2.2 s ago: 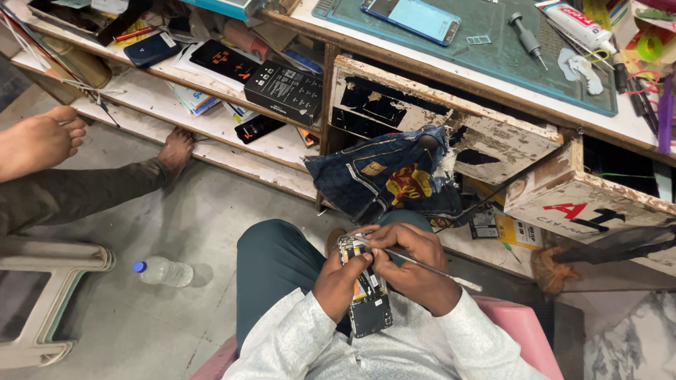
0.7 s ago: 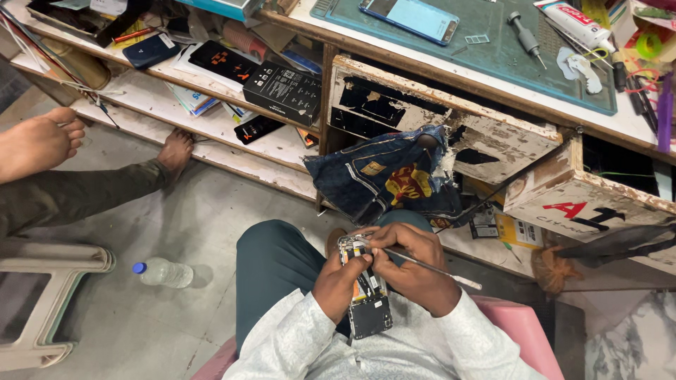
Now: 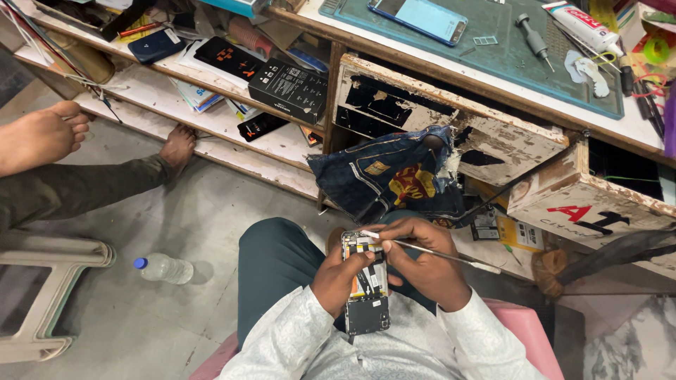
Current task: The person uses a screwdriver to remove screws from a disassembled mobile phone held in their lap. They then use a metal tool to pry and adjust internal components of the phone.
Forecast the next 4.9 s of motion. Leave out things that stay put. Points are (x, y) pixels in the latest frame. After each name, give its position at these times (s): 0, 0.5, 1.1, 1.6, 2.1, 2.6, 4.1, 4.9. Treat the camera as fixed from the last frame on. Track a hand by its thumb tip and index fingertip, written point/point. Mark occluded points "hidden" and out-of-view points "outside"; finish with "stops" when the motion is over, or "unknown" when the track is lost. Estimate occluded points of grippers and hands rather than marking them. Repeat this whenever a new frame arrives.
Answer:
disassembled mobile phone: (365, 283) (366, 286) (369, 295) (369, 296) (369, 302) (368, 304) (367, 307) (371, 296)
thin metal pry tool: (431, 251) (435, 252) (445, 248) (442, 248) (439, 245) (435, 241) (429, 240) (423, 249)
left hand: (370, 255)/(382, 230) (372, 257)/(386, 235) (379, 268)/(392, 246) (380, 270)/(397, 253) (383, 276)/(402, 269) (383, 278)/(403, 272) (384, 285)/(401, 280) (385, 276)/(401, 265)
right hand: (387, 246)/(384, 239) (393, 248)/(390, 241) (398, 254)/(395, 249) (399, 255)/(399, 250) (403, 253)/(399, 249) (404, 250)/(399, 248) (406, 249)/(400, 251) (391, 256)/(381, 242)

